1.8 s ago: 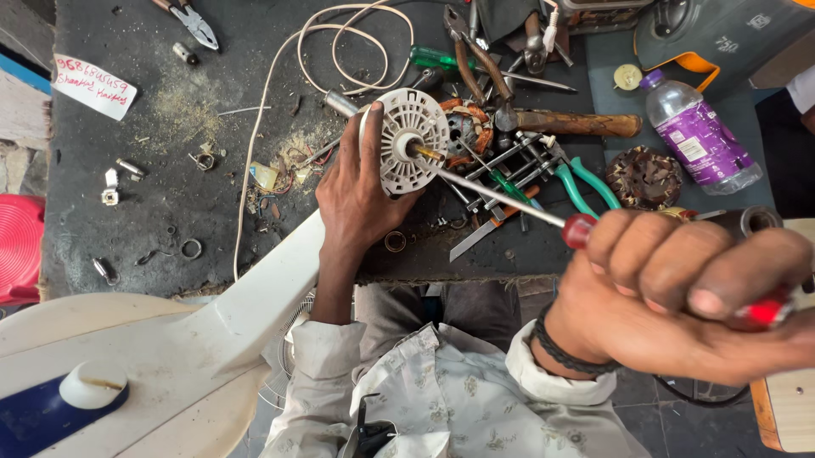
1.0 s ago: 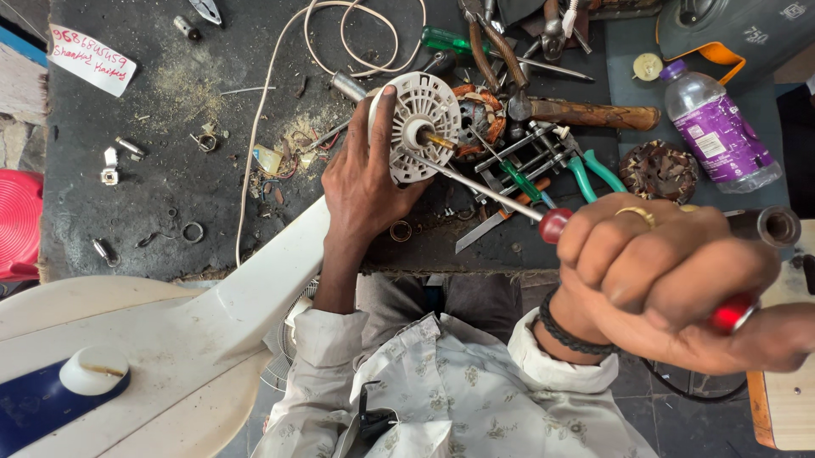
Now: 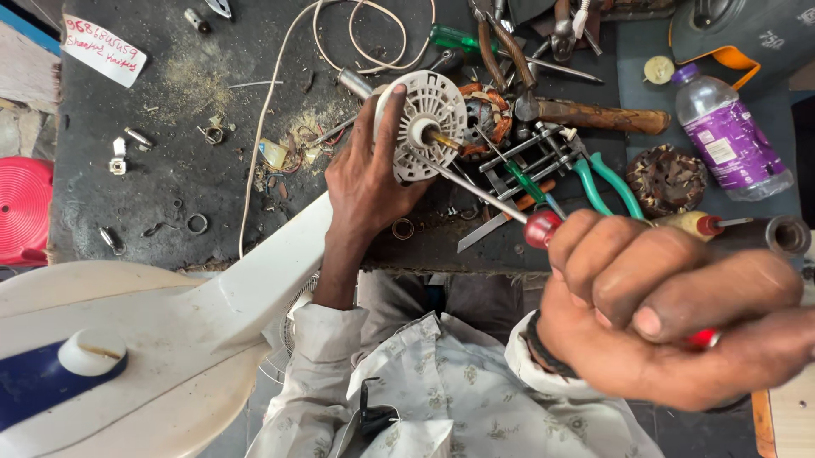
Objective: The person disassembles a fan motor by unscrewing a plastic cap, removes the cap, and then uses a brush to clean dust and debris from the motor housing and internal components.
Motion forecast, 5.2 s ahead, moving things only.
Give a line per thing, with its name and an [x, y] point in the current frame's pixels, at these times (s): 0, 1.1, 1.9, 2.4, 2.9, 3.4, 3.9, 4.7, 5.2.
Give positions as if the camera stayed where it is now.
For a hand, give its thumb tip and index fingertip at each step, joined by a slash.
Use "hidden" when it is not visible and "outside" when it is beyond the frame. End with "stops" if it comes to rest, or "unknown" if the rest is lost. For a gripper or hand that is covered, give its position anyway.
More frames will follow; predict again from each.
red-handled screwdriver: [541, 229] [560, 236] [521, 254] [546, 247] [542, 240] [533, 255] [529, 263] [562, 249] [553, 246]
right hand: [800, 350]/[652, 315] [775, 349]/[671, 311] [724, 424]/[585, 355] outside/[672, 331] outside/[640, 309] [788, 387]/[615, 365] [776, 415]/[599, 370] outside/[666, 344] [813, 355]/[657, 337]

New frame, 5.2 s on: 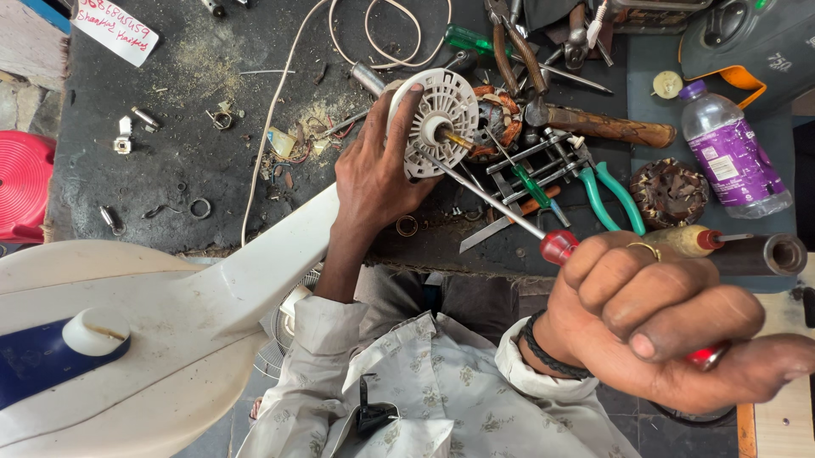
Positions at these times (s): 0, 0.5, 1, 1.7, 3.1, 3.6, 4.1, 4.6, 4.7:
red-handled screwdriver: [558, 247] [597, 224] [590, 217] [546, 238] [533, 252] [518, 256] [514, 261] [525, 246] [528, 248]
left hand: [450, 179]/[411, 91] [443, 174]/[413, 137] [443, 174]/[420, 139] stops
right hand: [802, 363]/[653, 339] outside/[715, 283] outside/[704, 270] [774, 398]/[647, 315] [786, 395]/[624, 359] [751, 424]/[605, 364] outside/[579, 406] [758, 408]/[621, 335] [752, 403]/[618, 342]

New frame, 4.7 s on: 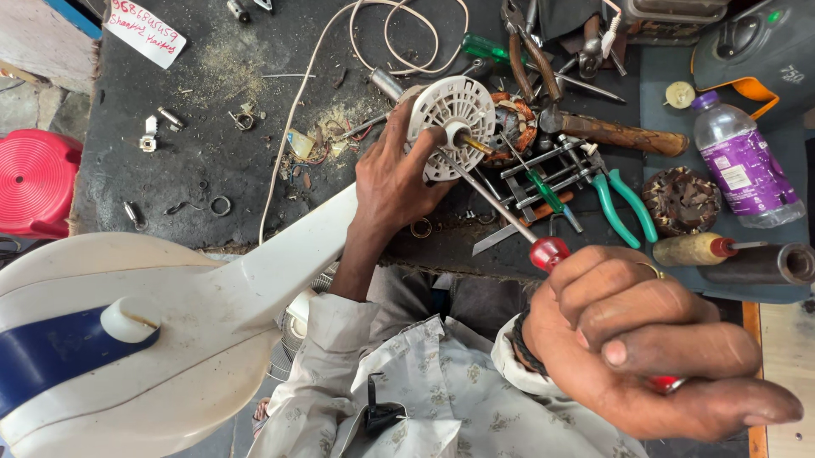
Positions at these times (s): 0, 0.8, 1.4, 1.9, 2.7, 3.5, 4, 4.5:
red-handled screwdriver: [549, 253] [558, 250] [558, 232] [578, 225] [562, 247] [544, 248] [537, 268] [548, 252]
right hand: [777, 413]/[640, 348] [796, 409]/[673, 340] outside/[662, 313] outside/[694, 306] outside/[680, 339] [693, 375]/[607, 344] [710, 431]/[596, 405] [794, 405]/[642, 355]

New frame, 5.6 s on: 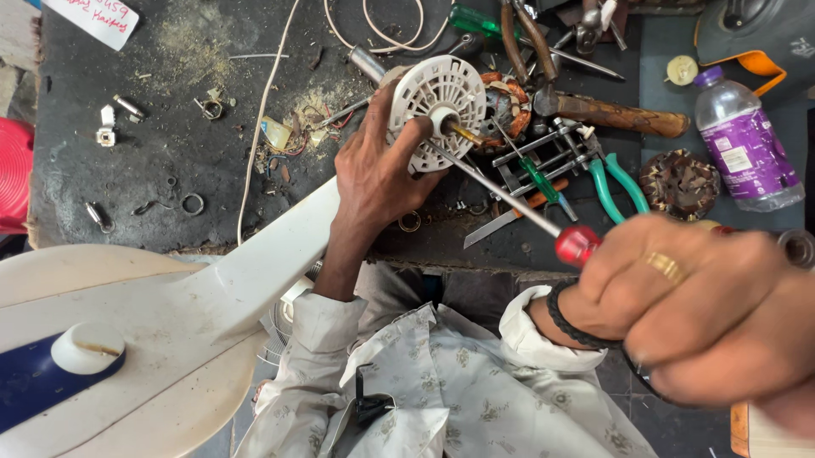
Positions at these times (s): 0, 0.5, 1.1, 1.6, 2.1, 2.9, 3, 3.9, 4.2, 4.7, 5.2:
red-handled screwdriver: [576, 246] [561, 250] [557, 257] [551, 266] [559, 273] [563, 234] [562, 236] [590, 246] [586, 244] [597, 242] [602, 245]
right hand: outside/[685, 346] outside/[691, 374] outside/[711, 338] outside/[640, 425] outside/[655, 425] outside/[667, 306] outside/[660, 323] outside/[706, 342] outside/[696, 338] outside/[711, 335] outside/[710, 326]

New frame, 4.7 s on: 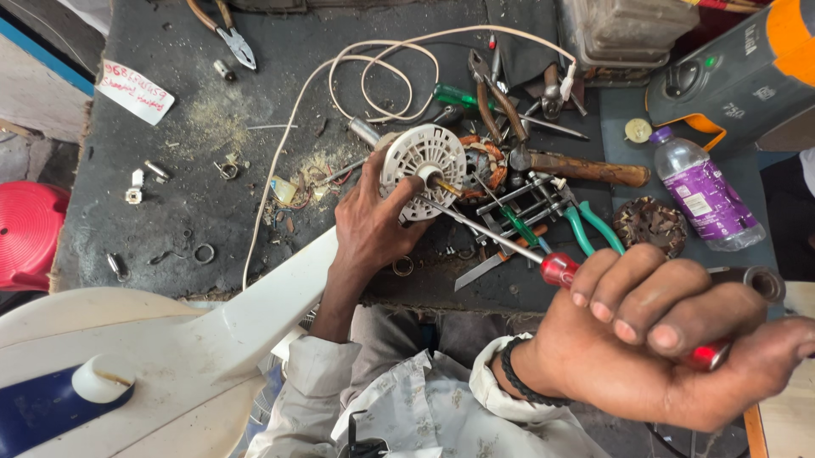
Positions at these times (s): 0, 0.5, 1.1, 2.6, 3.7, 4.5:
red-handled screwdriver: [558, 268] [561, 270] [528, 284] [545, 285] [519, 305] [517, 290]
right hand: [803, 354]/[657, 344] [790, 373]/[652, 333] [784, 437]/[630, 381] [789, 427]/[672, 378] [746, 406]/[623, 374] [780, 377]/[630, 379]

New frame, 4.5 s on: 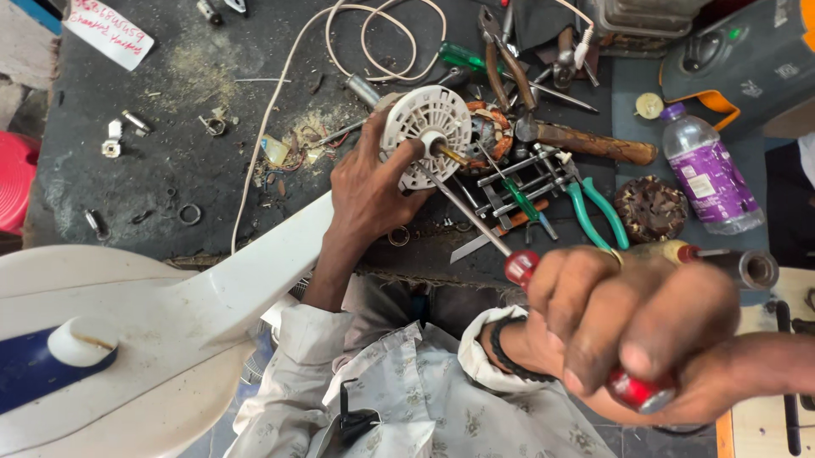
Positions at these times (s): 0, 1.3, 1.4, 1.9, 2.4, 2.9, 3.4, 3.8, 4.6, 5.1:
red-handled screwdriver: [521, 266] [540, 247] [538, 255] [544, 257] [605, 249] [583, 209] [585, 207] [591, 214] [602, 214] [601, 210]
right hand: [798, 370]/[636, 364] [789, 423]/[677, 320] [811, 406]/[664, 334] [795, 452]/[707, 306] outside/[767, 314] outside/[728, 239] outside/[723, 239] outside/[718, 250] [812, 321]/[721, 240] outside/[725, 231]

